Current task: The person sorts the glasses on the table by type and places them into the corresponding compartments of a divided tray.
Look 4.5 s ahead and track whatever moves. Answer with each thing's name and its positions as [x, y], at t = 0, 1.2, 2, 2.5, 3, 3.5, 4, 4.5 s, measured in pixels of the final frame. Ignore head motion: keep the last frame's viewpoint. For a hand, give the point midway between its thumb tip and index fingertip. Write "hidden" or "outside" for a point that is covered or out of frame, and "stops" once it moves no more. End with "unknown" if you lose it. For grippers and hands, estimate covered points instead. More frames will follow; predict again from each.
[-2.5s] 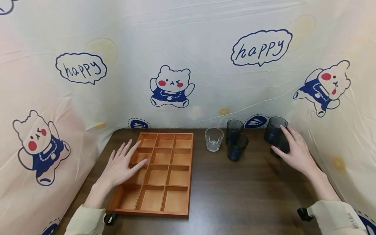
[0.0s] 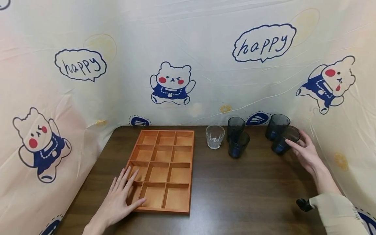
dark tinted glass tumbler: [286, 140] hidden hidden [285, 140] [280, 143] [271, 145] [259, 149] [257, 149]

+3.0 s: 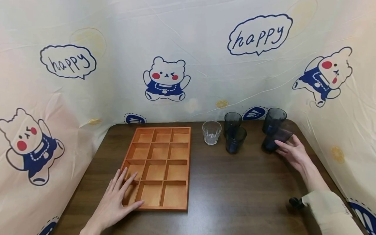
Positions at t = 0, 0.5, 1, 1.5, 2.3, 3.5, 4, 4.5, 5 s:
dark tinted glass tumbler: [277, 138] [267, 141] [256, 144] [253, 145] [235, 147] [203, 144] [194, 138] [190, 133] [185, 128]
right hand: [276, 137] [267, 139] [255, 142] [252, 142] [233, 144] [200, 140] [191, 134] [190, 129] [184, 126]

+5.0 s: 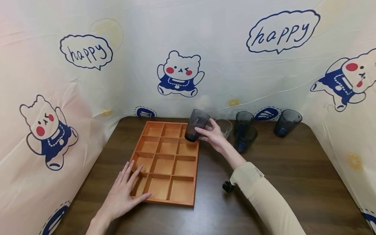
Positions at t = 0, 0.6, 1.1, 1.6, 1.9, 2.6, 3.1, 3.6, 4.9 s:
dark tinted glass tumbler: [196, 125] [195, 124] [195, 123] [195, 123] [197, 123] [195, 125] [193, 126] [187, 126] [187, 126]
right hand: [195, 123] [193, 122] [192, 122] [193, 123] [194, 124] [192, 126] [190, 128] [194, 125] [203, 135]

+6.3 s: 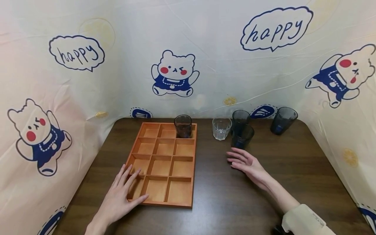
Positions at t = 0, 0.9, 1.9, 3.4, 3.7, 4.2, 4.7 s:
right hand: [228, 155] [244, 158] [274, 144] [287, 121] [288, 121] [283, 119] [279, 118]

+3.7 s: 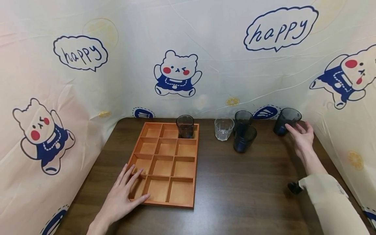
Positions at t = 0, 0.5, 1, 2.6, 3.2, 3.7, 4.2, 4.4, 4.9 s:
dark tinted glass tumbler: [287, 122] [287, 122] [287, 121] [282, 128] [279, 134] [273, 140] [264, 146] [261, 148] [242, 154]
right hand: [292, 122] [286, 120] [282, 119] [280, 126] [277, 131] [271, 137] [262, 143] [258, 145] [239, 150]

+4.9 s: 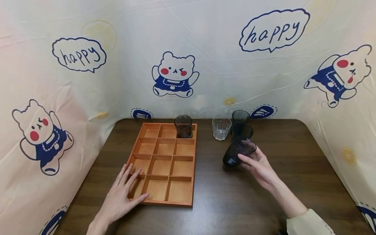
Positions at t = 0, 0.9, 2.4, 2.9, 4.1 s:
dark tinted glass tumbler: [239, 152] [213, 143] [191, 139] [188, 141] [183, 143]
right hand: [236, 148] [210, 140] [187, 135] [183, 139] [184, 139]

